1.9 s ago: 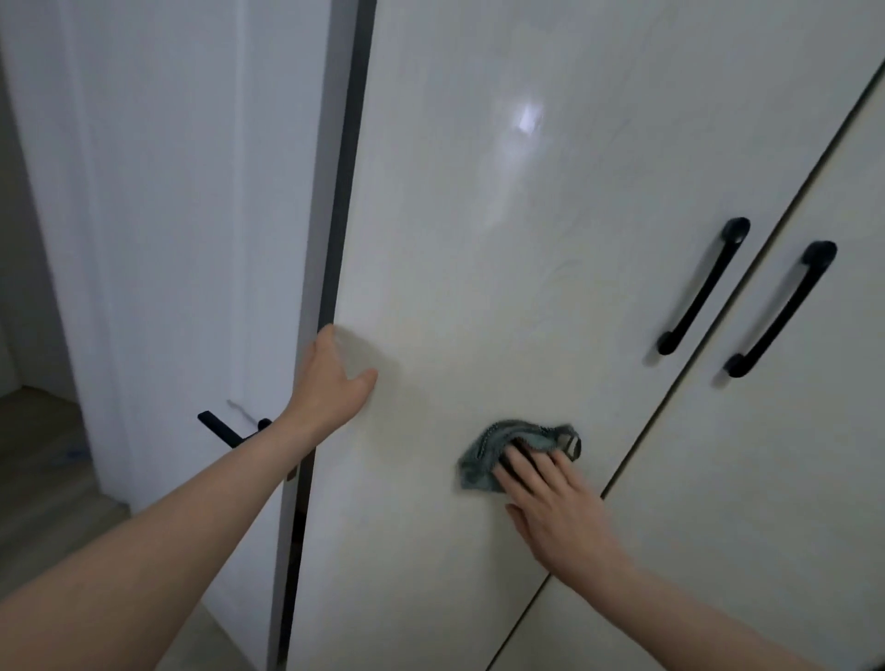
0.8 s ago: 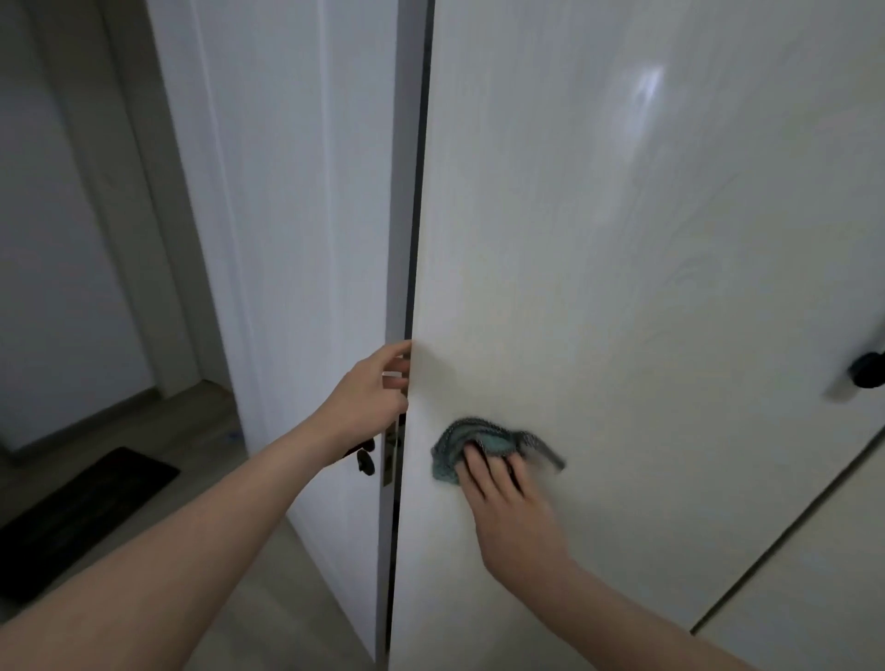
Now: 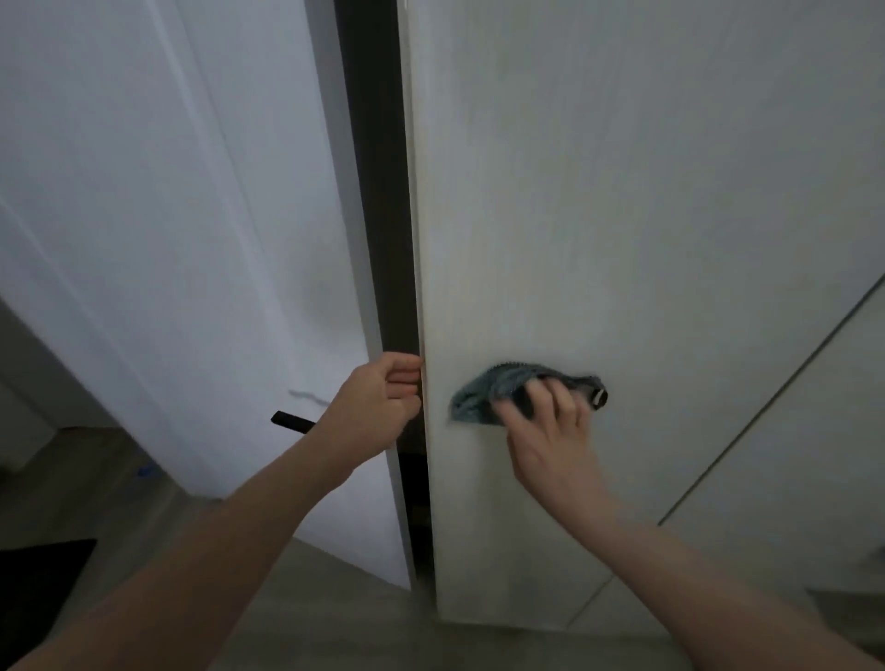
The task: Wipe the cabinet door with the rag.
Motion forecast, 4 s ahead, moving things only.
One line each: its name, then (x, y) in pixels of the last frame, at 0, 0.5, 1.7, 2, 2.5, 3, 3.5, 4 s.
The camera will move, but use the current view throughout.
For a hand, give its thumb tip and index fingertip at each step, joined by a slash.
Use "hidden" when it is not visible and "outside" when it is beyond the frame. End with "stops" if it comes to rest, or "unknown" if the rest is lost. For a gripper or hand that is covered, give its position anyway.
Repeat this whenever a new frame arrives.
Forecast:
teal cleaning rag: (514, 389) (468, 431) (538, 413) (686, 412) (826, 430) outside outside outside
left hand: (415, 399)/(426, 364) (432, 434)/(431, 411) (478, 441)/(450, 438) (522, 411)/(495, 407) (743, 395)/(729, 381) (847, 350)/outside (831, 367)/outside (797, 390)/outside
right hand: (525, 421)/(503, 387) (452, 444)/(474, 427) (553, 419)/(581, 419) (677, 425)/(705, 418) (832, 438)/(854, 437) outside outside (876, 459)/outside

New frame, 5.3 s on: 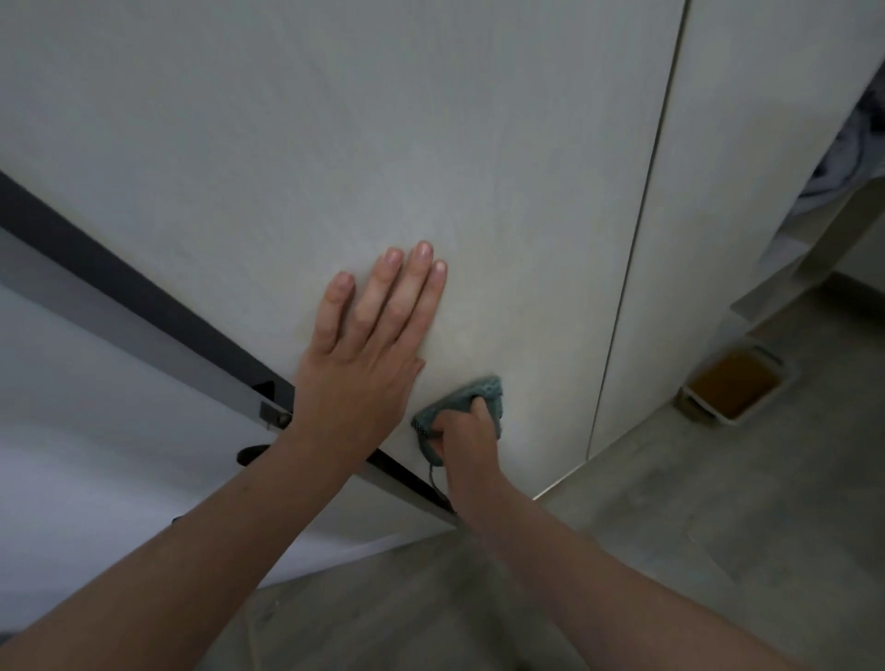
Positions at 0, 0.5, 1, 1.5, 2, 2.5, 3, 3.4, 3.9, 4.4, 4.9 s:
teal cleaning rag: (463, 408) (607, 309) (697, 262) (703, 268) (721, 249) (761, 230) (729, 283) (709, 293) (651, 344) (658, 317) (677, 302)
left hand: (407, 336)/(424, 262) (484, 328)/(489, 246) (585, 277)/(559, 214) (631, 291)/(638, 221) (630, 292)/(651, 218) (685, 285)/(660, 227) (640, 344)/(649, 288) (623, 350)/(641, 303) (610, 379)/(628, 333) (601, 386)/(616, 338) (604, 379)/(612, 335)
right hand: (437, 428)/(460, 396) (571, 340)/(609, 297) (673, 283)/(686, 251) (675, 286)/(695, 255) (683, 283)/(714, 241) (738, 269)/(765, 221) (713, 316)/(727, 276) (701, 310)/(711, 283) (649, 357)/(654, 337) (658, 340)/(649, 323) (662, 334)/(664, 311)

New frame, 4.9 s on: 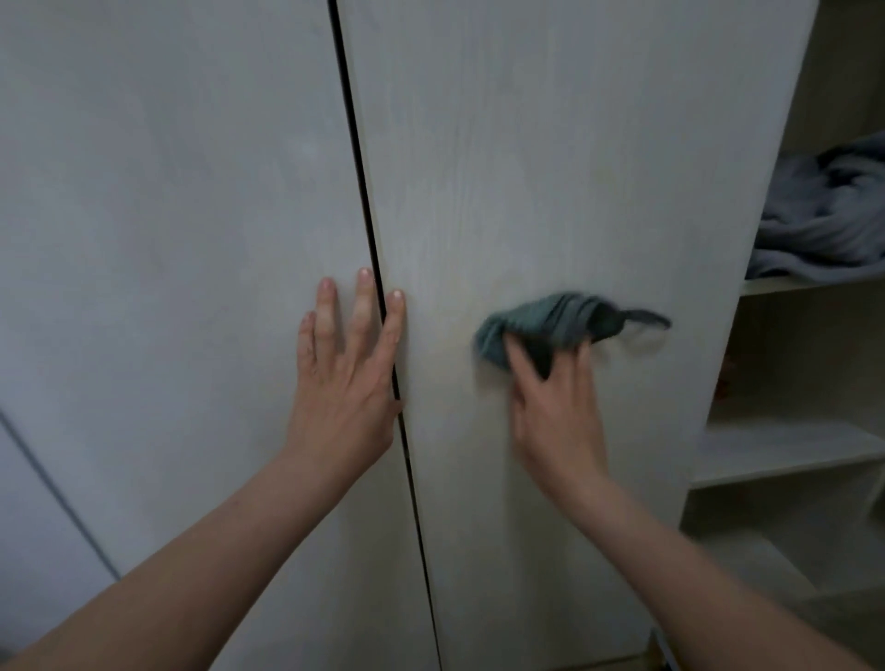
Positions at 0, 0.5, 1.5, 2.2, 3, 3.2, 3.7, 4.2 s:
teal cleaning rag: (545, 329) (682, 388) (516, 568) (508, 492) (269, 395) (212, 514) (219, 496) (466, 426)
left hand: (389, 410)/(385, 297) (409, 418)/(398, 316) (421, 484)/(408, 409) (403, 496)/(404, 420) (145, 478)/(52, 415) (33, 515)/(28, 419) (73, 525)/(31, 421) (378, 506)/(393, 454)
right hand: (521, 387)/(517, 331) (633, 437)/(662, 382) (467, 573)/(504, 564) (470, 560)/(491, 485) (284, 474)/(235, 423) (241, 548)/(228, 526) (263, 534)/(236, 517) (481, 451)/(469, 428)

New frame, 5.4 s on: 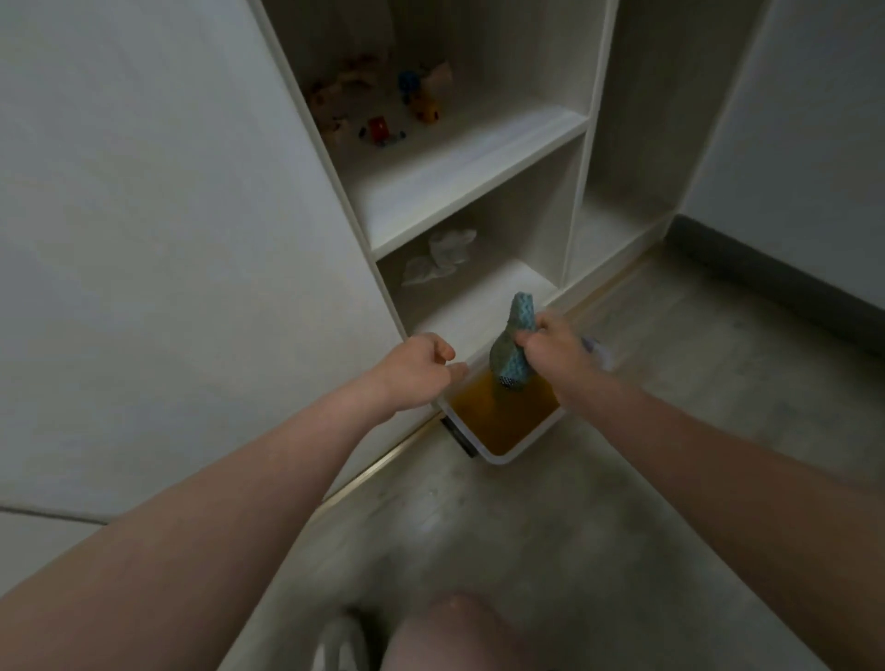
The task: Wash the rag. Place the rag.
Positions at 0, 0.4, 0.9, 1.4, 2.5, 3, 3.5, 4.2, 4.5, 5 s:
teal cleaning rag: (513, 346) (497, 398) (480, 425) (486, 393) (490, 376) (477, 369) (481, 347) outside hidden hidden
left hand: (469, 360)/(454, 352) (454, 408)/(450, 416) (463, 419)/(464, 426) (494, 395)/(490, 382) (474, 365)/(471, 361) (462, 393)/(471, 392) (487, 348)/(478, 351) outside unknown
right hand: (520, 332)/(518, 330) (501, 404)/(501, 400) (493, 435)/(492, 415) (477, 371)/(474, 379) (490, 371)/(486, 391) (485, 349)/(480, 370) (483, 310)/(474, 333) outside unknown

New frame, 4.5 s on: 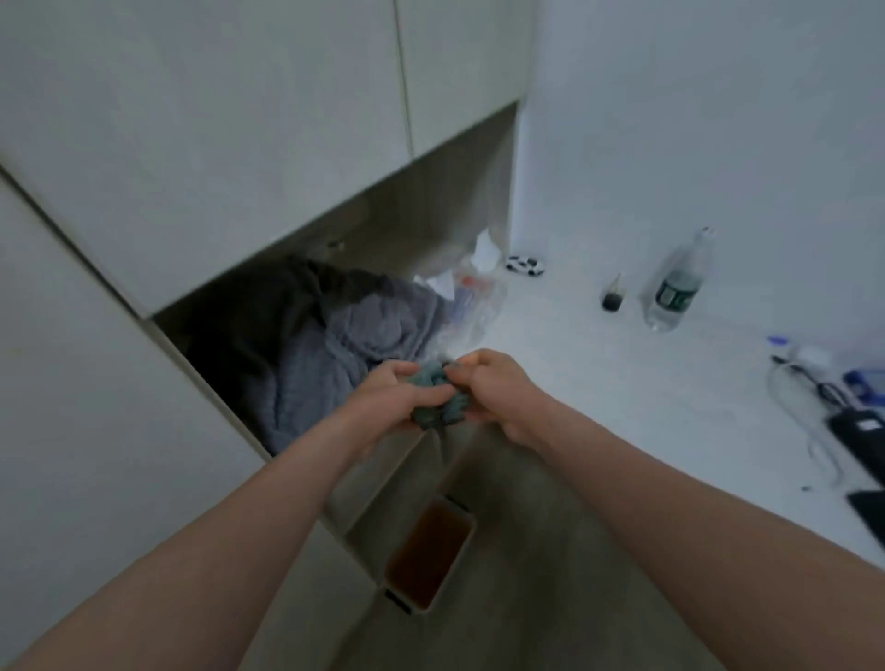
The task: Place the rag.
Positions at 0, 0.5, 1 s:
teal cleaning rag: (437, 392) (449, 268) (441, 231)
left hand: (456, 396)/(427, 375) (420, 254)/(420, 228) (420, 212)/(415, 202)
right hand: (447, 370)/(453, 373) (495, 225)/(477, 219) (481, 186)/(473, 199)

